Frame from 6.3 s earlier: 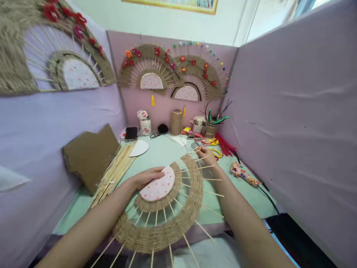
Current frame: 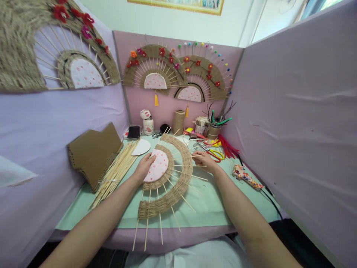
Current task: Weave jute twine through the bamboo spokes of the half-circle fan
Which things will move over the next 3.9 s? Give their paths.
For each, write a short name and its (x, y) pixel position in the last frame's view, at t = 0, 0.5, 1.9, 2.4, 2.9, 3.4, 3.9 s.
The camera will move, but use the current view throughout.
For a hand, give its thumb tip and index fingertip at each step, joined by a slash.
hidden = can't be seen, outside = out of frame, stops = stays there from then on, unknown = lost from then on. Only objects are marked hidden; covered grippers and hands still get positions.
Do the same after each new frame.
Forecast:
half-circle woven fan with bamboo spokes: (168, 176) (167, 175) (180, 157) (180, 160) (176, 157) stops
strand of jute twine: (194, 156) (194, 154) (204, 148) (201, 148) (202, 147) (205, 144) (204, 144)
left hand: (157, 156)/(158, 154) (156, 155)/(156, 153) (166, 149)/(167, 146) (165, 150)/(169, 150) (160, 148)/(163, 147) stops
right hand: (192, 156)/(195, 158) (195, 152)/(196, 155) (204, 145)/(204, 148) (201, 147)/(202, 151) (203, 146)/(202, 148) (208, 143)/(208, 148) (207, 144)/(206, 146)

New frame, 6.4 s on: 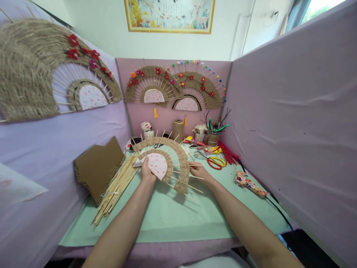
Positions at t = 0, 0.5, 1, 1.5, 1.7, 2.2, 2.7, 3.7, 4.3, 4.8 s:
half-circle woven fan with bamboo spokes: (165, 156) (171, 153) (172, 150) (162, 146) (162, 145) (160, 145) (158, 144) (154, 144) stops
strand of jute twine: (190, 166) (200, 162) (205, 160) (204, 153) (205, 153) (206, 152) (202, 154) (193, 158) stops
left hand: (148, 157)/(151, 155) (160, 157)/(164, 155) (165, 162)/(167, 158) (158, 156)/(159, 157) (157, 156)/(158, 157) (156, 155)/(157, 155) (154, 155)/(156, 155) (152, 155)/(152, 155) stops
right hand: (186, 168)/(182, 166) (191, 163)/(189, 158) (195, 161)/(191, 158) (204, 152)/(201, 152) (206, 152)/(202, 151) (209, 150)/(209, 155) (209, 150)/(197, 157) (194, 160)/(192, 158) (193, 159)/(194, 159) (192, 159)/(192, 161)

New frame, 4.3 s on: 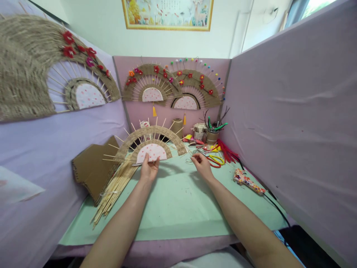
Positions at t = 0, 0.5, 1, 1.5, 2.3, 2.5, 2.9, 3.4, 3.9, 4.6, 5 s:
half-circle woven fan with bamboo spokes: (151, 142) (154, 143) (156, 147) (154, 150) (154, 153) (153, 152) (152, 151) (155, 154) (154, 152) (156, 154) (157, 155)
strand of jute twine: (191, 157) (190, 158) (197, 159) (195, 158) (191, 167) (190, 166) (190, 164) (191, 163) stops
right hand: (192, 157)/(192, 157) (191, 158)/(191, 160) (195, 157)/(199, 161) (193, 159)/(196, 160) (191, 166)/(193, 169) (190, 168)/(192, 167) (193, 166)/(191, 166) (192, 162)/(193, 164) stops

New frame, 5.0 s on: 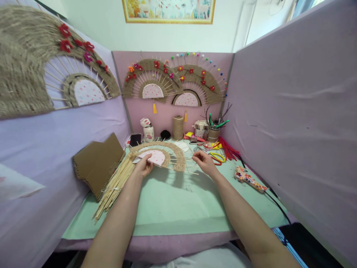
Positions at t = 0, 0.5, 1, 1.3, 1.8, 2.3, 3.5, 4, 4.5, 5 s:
half-circle woven fan with bamboo spokes: (157, 152) (159, 149) (157, 145) (158, 144) (158, 143) (159, 141) (183, 138) (180, 140) (180, 139) (170, 139)
strand of jute twine: (192, 159) (190, 159) (189, 158) (189, 161) (188, 162) (189, 164) (194, 165) (193, 165) (192, 164) (187, 167)
left hand: (152, 154)/(152, 154) (152, 153)/(153, 152) (151, 152)/(152, 151) (153, 152)/(154, 151) (152, 151)/(154, 151) (155, 152)/(157, 151) (137, 147)/(141, 146) (141, 147)/(143, 144) (154, 149)/(156, 147) (164, 153)/(168, 152)
right hand: (193, 157)/(194, 158) (191, 157)/(191, 159) (190, 157)/(189, 156) (190, 157)/(189, 160) (191, 158)/(190, 160) (189, 158)/(189, 159) (194, 154)/(198, 158) (193, 155)/(197, 159) (193, 154)/(197, 158) (185, 161)/(186, 164)

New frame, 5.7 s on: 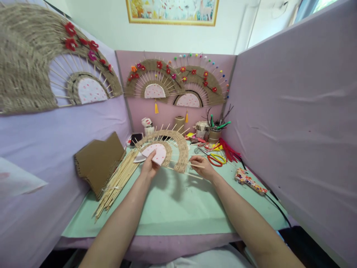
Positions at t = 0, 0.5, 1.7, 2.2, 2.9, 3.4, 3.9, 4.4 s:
half-circle woven fan with bamboo spokes: (165, 147) (165, 151) (167, 157) (167, 157) (168, 161) (172, 165) (170, 173) (171, 177)
strand of jute twine: (190, 162) (191, 158) (189, 163) (195, 154) (197, 153) (194, 163) (199, 161) (198, 149)
left hand: (155, 151)/(155, 147) (157, 154)/(156, 150) (158, 156)/(160, 152) (156, 155)/(158, 152) (157, 159)/(159, 155) (161, 158)/(164, 156) (161, 161)/(160, 164) (155, 159)/(155, 163)
right hand: (190, 162)/(190, 161) (192, 157)/(194, 160) (189, 163)/(191, 166) (197, 154)/(196, 156) (199, 153)/(198, 154) (188, 162)/(186, 164) (202, 162)/(199, 161) (199, 149)/(199, 149)

